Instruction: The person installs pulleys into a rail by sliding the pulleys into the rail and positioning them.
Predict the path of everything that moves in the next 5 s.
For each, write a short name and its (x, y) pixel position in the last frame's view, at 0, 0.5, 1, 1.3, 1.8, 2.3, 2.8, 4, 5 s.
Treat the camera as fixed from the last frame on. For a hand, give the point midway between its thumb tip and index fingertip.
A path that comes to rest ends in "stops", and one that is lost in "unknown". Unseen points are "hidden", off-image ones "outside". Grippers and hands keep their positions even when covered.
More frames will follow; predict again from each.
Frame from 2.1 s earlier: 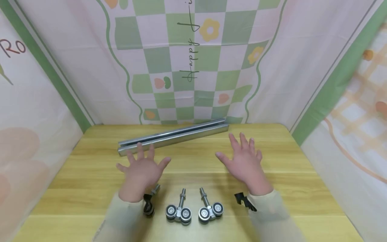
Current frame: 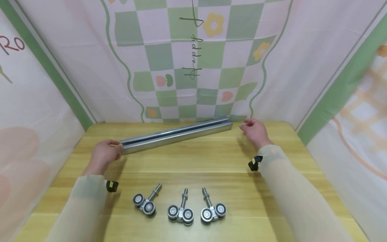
right hand: (250, 123) (249, 122) (246, 123) (244, 122) (239, 119) (237, 121) (233, 121) (232, 125) (234, 129)

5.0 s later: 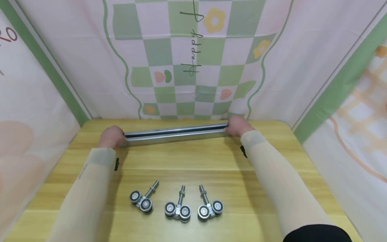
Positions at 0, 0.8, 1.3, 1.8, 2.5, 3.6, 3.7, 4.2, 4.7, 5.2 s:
long silver metal rail: (177, 134) (178, 136) (178, 137) (179, 139) (181, 143) (182, 148) stops
right hand: (232, 127) (238, 134) (239, 137) (241, 140) (244, 146) (247, 152) stops

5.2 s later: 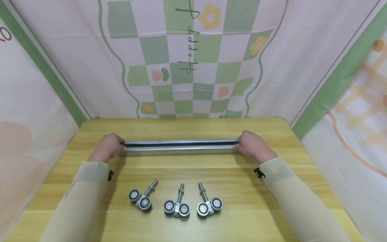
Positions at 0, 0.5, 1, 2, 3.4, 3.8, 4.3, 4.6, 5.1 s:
right hand: (246, 149) (246, 149) (236, 144) (210, 180) (207, 190) (208, 191) (208, 192) (209, 192) (212, 196)

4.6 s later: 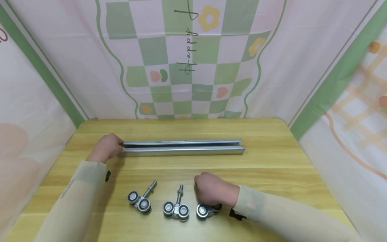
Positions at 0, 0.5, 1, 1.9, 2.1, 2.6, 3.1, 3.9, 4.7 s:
four-wheel metal pulley with bolt: (208, 206) (210, 206) (212, 205) (221, 197) (224, 194) (227, 191) (229, 185) (230, 181) (224, 180)
right hand: (208, 192) (211, 197) (212, 196) (219, 180) (222, 176) (227, 171) (233, 164) (238, 161) (235, 175)

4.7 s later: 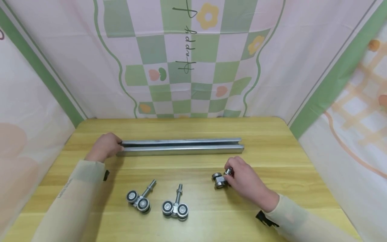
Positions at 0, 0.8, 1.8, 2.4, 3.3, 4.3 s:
four-wheel metal pulley with bolt: (224, 179) (224, 179) (233, 175) (246, 167) (266, 155) (276, 148)
right hand: (234, 174) (233, 170) (244, 167) (258, 158) (279, 145) (289, 137)

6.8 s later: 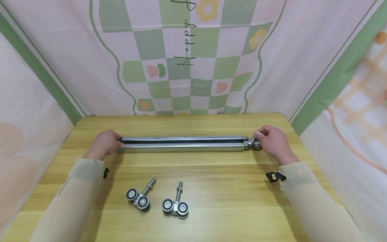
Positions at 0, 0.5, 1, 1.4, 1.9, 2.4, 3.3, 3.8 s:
four-wheel metal pulley with bolt: (252, 143) (249, 142) (245, 143) (241, 143) (237, 142) (231, 141) (230, 140) (224, 140)
right hand: (263, 133) (261, 133) (256, 134) (252, 133) (248, 133) (242, 134) (240, 132) (234, 132)

